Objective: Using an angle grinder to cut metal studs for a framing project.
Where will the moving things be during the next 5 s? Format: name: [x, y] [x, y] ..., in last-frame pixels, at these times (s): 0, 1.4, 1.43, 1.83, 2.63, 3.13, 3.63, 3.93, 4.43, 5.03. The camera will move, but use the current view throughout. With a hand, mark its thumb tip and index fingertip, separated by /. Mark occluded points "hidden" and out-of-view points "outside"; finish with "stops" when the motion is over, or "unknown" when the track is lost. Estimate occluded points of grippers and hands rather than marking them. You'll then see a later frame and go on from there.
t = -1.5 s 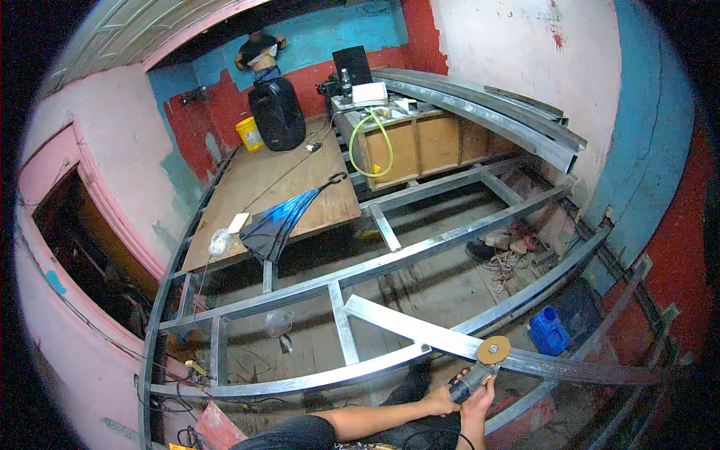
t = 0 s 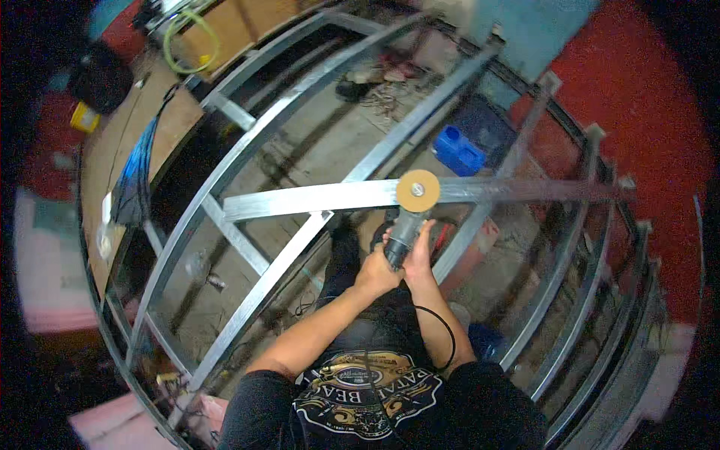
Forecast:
angle grinder with orange disc: [406, 224] [422, 205] [422, 208] [411, 222] [407, 223] [385, 221] [370, 213] [370, 210] [379, 228] [378, 223]
long galvanized metal stud: [441, 190] [441, 190] [441, 190] [441, 190] [441, 190] [441, 190] [441, 190] [441, 190] [441, 190] [410, 187]
left hand: [400, 269]/[383, 251] [425, 250]/[413, 233] [422, 255]/[409, 232] [404, 266]/[385, 247] [400, 270]/[382, 250] [396, 266]/[383, 249] [386, 258]/[360, 228] [383, 254]/[361, 231] [314, 227]/[304, 215] [285, 212]/[286, 187]
right hand: [436, 219]/[397, 220] [417, 205]/[408, 208] [416, 206]/[407, 208] [403, 221]/[398, 219] [399, 224]/[396, 221] [372, 223]/[375, 222] [357, 222]/[363, 215] [354, 225]/[360, 218] [368, 223]/[369, 225] [364, 229]/[368, 228]

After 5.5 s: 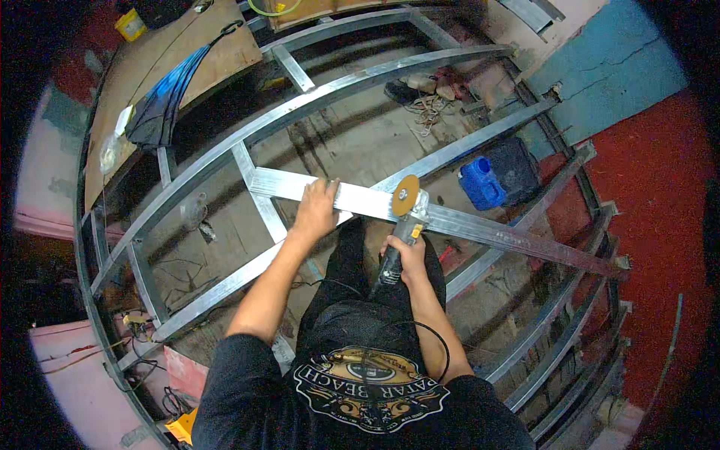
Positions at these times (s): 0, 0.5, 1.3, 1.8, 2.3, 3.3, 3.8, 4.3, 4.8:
angle grinder with orange disc: [404, 233] [400, 225] [409, 230] [372, 207] [360, 204] [364, 210] stops
left hand: [334, 209]/[335, 181] [383, 275]/[386, 247] [390, 302]/[395, 293] [372, 272]/[372, 260] [363, 202]/[359, 190] [368, 201]/[352, 188] stops
right hand: [389, 237]/[393, 235] [386, 229]/[396, 224] [396, 254]/[382, 245] [344, 236]/[355, 219] [337, 226]/[349, 215] [340, 229]/[353, 224] stops

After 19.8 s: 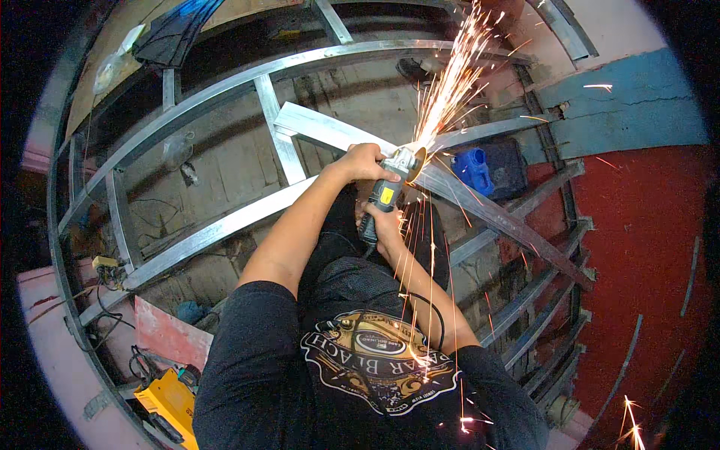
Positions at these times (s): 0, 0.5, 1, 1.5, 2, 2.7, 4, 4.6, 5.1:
angle grinder with orange disc: [388, 190] [389, 190] [388, 191] [388, 190] [402, 173] [394, 167] [446, 197] [423, 185] [390, 161]
long galvanized metal stud: [435, 181] [435, 181] [435, 181] [435, 181] [435, 181] [435, 181] [439, 182] [445, 188] [455, 185]
left hand: [397, 181]/[376, 165] [396, 182]/[375, 163] [397, 181]/[375, 168] [396, 183]/[372, 165] [409, 162]/[389, 142] [395, 158]/[386, 135] [334, 134]/[338, 118] [347, 152]/[344, 124] [391, 148]/[375, 142]
right hand: [362, 204]/[366, 203] [364, 205]/[365, 205] [364, 202]/[367, 203] [363, 202]/[366, 204] [375, 186]/[381, 185] [363, 184]/[376, 178] [416, 209]/[424, 205] [396, 196]/[405, 195] [368, 176]/[379, 170]

